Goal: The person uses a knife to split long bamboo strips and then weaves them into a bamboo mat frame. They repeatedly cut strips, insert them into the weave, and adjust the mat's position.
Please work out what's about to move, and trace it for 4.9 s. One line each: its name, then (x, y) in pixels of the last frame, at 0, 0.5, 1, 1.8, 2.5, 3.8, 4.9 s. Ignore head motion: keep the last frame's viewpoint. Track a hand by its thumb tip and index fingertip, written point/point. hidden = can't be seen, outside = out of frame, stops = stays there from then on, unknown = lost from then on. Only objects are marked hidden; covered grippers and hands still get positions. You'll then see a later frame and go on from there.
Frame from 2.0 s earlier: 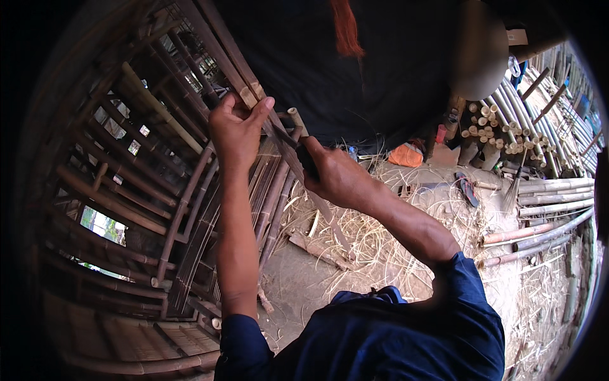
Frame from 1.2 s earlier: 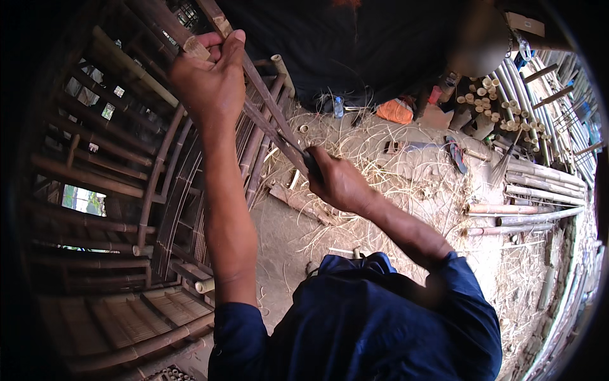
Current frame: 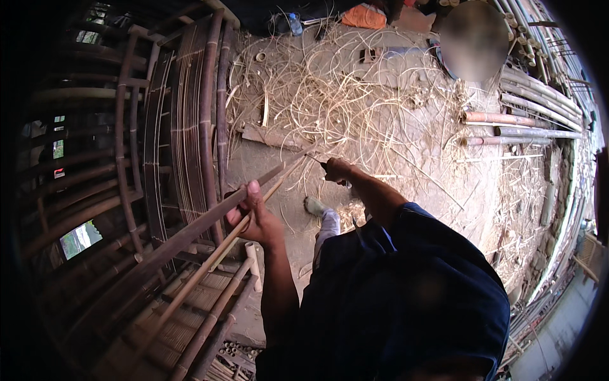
large knife with black handle: (318, 161) (313, 178) (294, 205) (252, 170) (180, 115) (180, 110) (148, 160)
long dark bamboo strip: (224, 207) (197, 204) (189, 301) (194, 251) (183, 214) (194, 198) (157, 196)
long bamboo strip with pale edge: (228, 240) (209, 225) (203, 312) (197, 260) (166, 167) (173, 159) (173, 159)
left hand: (251, 184)/(244, 188) (180, 207)/(187, 220) (169, 329)/(167, 322) (188, 298)/(188, 292) (170, 236)/(174, 227) (207, 244)/(208, 234) (163, 206)/(169, 204)
right hand: (329, 177)/(330, 176) (332, 198)/(334, 195) (304, 217)/(304, 210) (264, 183)/(264, 170) (187, 125)/(193, 118) (174, 120)/(180, 126) (165, 173)/(166, 157)

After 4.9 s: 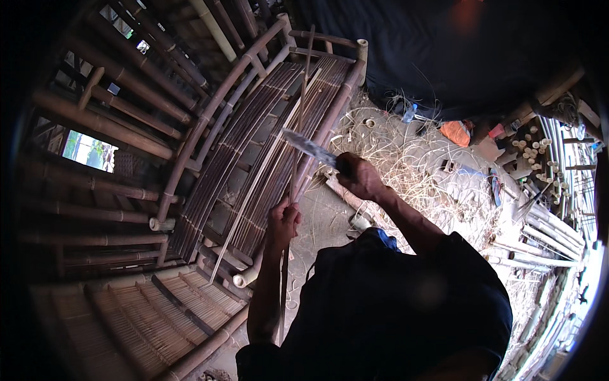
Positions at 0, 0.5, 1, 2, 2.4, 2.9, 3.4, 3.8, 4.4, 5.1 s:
large knife with black handle: (319, 152) (326, 125) (338, 99) (363, 62) (365, 61) (314, 146) (321, 101) (359, 49) (330, 141) (344, 83)
long dark bamboo strip: (292, 190) (308, 186) (313, 189) (317, 228) (306, 207) (302, 164) (310, 197) (313, 211) (305, 176) (308, 191)
left hand: (297, 205)/(299, 206) (322, 188)/(314, 182) (325, 229)/(314, 201) (312, 274)/(303, 258) (312, 241)/(305, 229) (324, 175)/(309, 160) (322, 253)/(302, 219) (323, 285)/(300, 253) (311, 178)/(314, 189) (318, 257)/(309, 236)
right hand: (336, 177)/(339, 164) (329, 156)/(341, 154) (346, 116)/(356, 116) (371, 66)/(381, 77) (375, 77)/(382, 82) (322, 151)/(329, 153) (336, 109)/(339, 104) (364, 50)/(373, 68) (333, 140)/(335, 137) (344, 73)/(354, 81)

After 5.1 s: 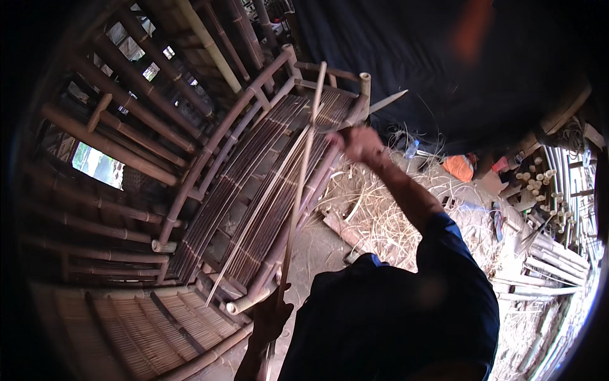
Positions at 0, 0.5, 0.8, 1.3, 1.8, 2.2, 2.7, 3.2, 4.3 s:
large knife with black handle: (333, 131) (339, 146) (281, 220) (308, 184) (373, 111) (316, 185) (334, 143) (363, 141) (373, 160)
long dark bamboo strip: (289, 243) (278, 242) (275, 216) (285, 253) (291, 272) (289, 264) (294, 281) (291, 269) (288, 253)
left hand: (294, 305)/(288, 284) (281, 266)/(283, 266) (291, 221)/(283, 210) (293, 301)/(280, 274) (294, 334)/(280, 311) (290, 317)/(283, 292) (292, 335)/(283, 314) (287, 334)/(281, 317) (291, 308)/(283, 296)
right hand: (332, 123)/(345, 128) (330, 143)/(339, 141) (291, 228)/(300, 220) (314, 177)/(321, 168) (361, 107)/(371, 111) (317, 200)/(330, 190) (333, 163)/(348, 159) (347, 141)/(354, 148) (361, 158)/(359, 160)

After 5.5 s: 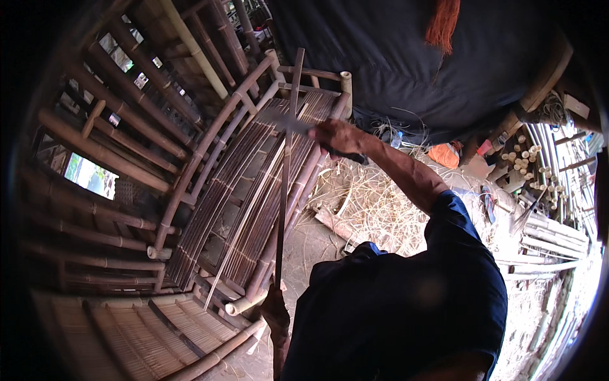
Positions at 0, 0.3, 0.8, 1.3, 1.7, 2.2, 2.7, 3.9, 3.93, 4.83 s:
large knife with black handle: (306, 130) (307, 155) (313, 193) (355, 163) (344, 234) (356, 205) (369, 226) (395, 181) (389, 187) (417, 149)
long dark bamboo strip: (280, 243) (283, 240) (287, 248) (266, 252) (241, 294) (337, 248) (356, 257) (384, 232) (380, 234) (374, 266)
left hand: (275, 291)/(276, 284) (276, 291)/(277, 286) (278, 297)/(278, 293) (262, 300)/(264, 298) (255, 285)/(260, 271) (332, 288)/(315, 271) (369, 285)/(358, 270) (365, 291)/(358, 270) (369, 280)/(365, 259) (367, 309)/(366, 294)
right hand: (309, 135)/(314, 149) (311, 151)/(315, 161) (315, 183)/(327, 191) (350, 170)/(354, 167) (338, 261)/(340, 259) (340, 218)/(343, 225) (369, 249)/(376, 247) (387, 191)/(387, 199) (385, 197)/(386, 204) (413, 174)/(424, 175)

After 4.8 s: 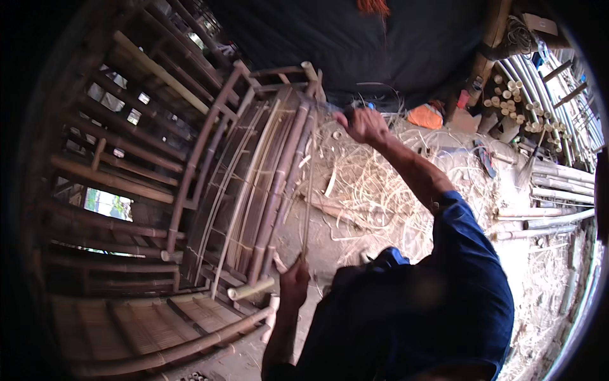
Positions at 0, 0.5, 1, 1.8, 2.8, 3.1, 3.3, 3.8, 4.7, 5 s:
large knife with black handle: (328, 109) (364, 120) (325, 200) (319, 246) (363, 118) (327, 145) (290, 156) (305, 178) (367, 92) (337, 157)
long dark bamboo strip: (306, 224) (301, 238) (316, 227) (311, 237) (321, 232) (324, 189) (298, 185) (302, 211) (313, 245) (306, 248)
left hand: (305, 266)/(305, 252) (298, 282)/(307, 274) (297, 279)/(304, 277) (324, 250)/(322, 251) (309, 317)/(305, 302) (305, 249)/(298, 234) (303, 203)/(307, 198) (305, 239)/(306, 231) (308, 289)/(307, 279) (305, 279)/(300, 272)
right hand: (326, 132)/(348, 130) (352, 118)/(359, 133) (314, 211)/(316, 217) (329, 246)/(338, 239) (358, 129)/(361, 131) (322, 157)/(326, 165) (297, 177)/(309, 174) (321, 178)/(333, 175) (368, 106)/(376, 107) (342, 159)/(345, 167)

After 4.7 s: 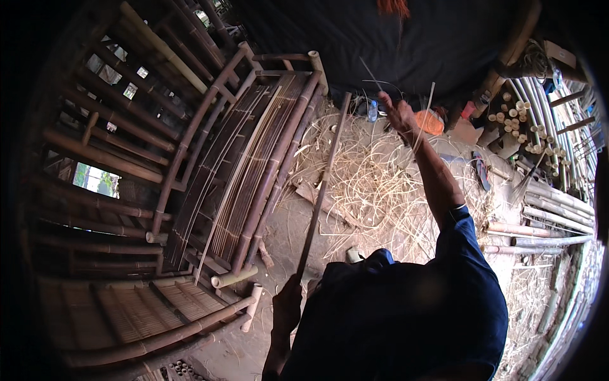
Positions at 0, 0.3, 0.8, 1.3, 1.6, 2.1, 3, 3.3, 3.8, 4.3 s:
large knife with black handle: (381, 90) (343, 155) (335, 172) (344, 153) (341, 174) (341, 169) (327, 222) (377, 190) (339, 189) (342, 140)
long dark bamboo strip: (307, 243) (299, 245) (300, 247) (301, 248) (304, 246) (302, 247) (306, 246) (307, 235) (319, 206) (313, 209)
left hand: (298, 288)/(297, 276) (295, 277)/(291, 269) (296, 279)/(296, 274) (296, 280)/(297, 276) (297, 280)/(298, 277) (297, 280)/(298, 276) (299, 279)/(300, 274) (300, 269)/(300, 264) (299, 260)/(301, 257) (303, 257)/(308, 259)
right hand: (380, 106)/(387, 108) (349, 158)/(350, 166) (338, 167)/(345, 177) (343, 160)/(345, 172) (342, 177)/(342, 187) (341, 170)/(344, 183) (337, 220)/(344, 227) (365, 186)/(362, 187) (322, 194)/(323, 200) (346, 148)/(358, 150)

